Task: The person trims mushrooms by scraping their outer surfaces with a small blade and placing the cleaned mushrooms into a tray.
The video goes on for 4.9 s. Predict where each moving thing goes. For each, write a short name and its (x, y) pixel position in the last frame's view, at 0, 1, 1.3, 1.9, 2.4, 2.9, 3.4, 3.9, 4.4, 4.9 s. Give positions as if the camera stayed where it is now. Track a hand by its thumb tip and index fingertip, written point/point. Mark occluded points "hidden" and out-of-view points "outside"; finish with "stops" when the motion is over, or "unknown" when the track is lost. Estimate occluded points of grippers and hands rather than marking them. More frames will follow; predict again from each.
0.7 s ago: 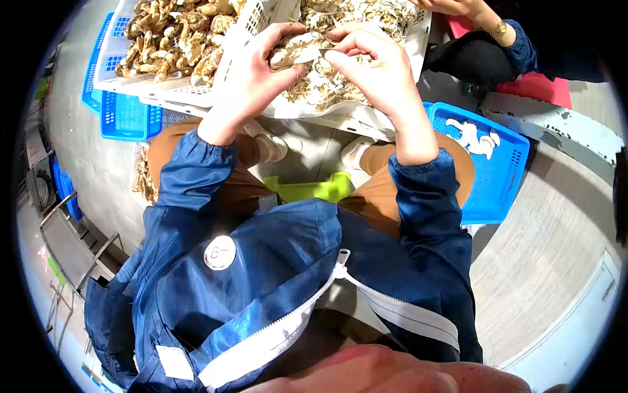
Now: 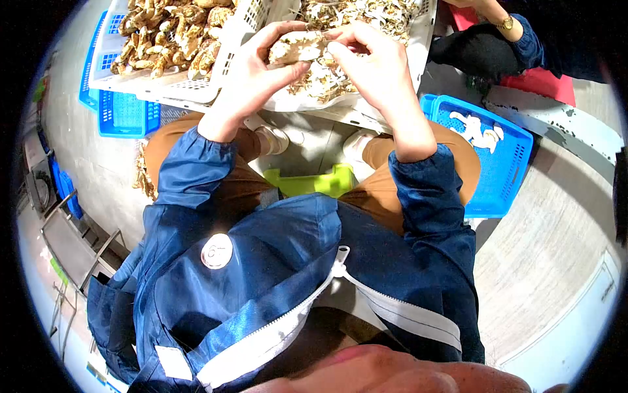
partly peeled pale mushroom: (297, 47) (294, 30) (297, 33) (300, 38) (305, 42) (301, 48) (302, 50) (296, 39) (298, 40) (292, 46)
left hand: (306, 66)/(305, 28) (278, 42)/(288, 23) (284, 45)/(286, 26) (280, 43)/(302, 31) (293, 47)/(301, 31) (304, 54)/(296, 33) (306, 55)/(296, 31) (283, 39)/(286, 36) (277, 42)/(284, 33) (277, 46)/(300, 24)
right hand: (334, 46)/(337, 44) (334, 39)/(338, 37) (337, 34)/(337, 31) (334, 35)/(338, 33) (334, 44)/(334, 42) (339, 50)/(346, 48) (333, 53)/(336, 51) (341, 45)/(350, 45) (328, 55)/(330, 51) (355, 38)/(360, 37)

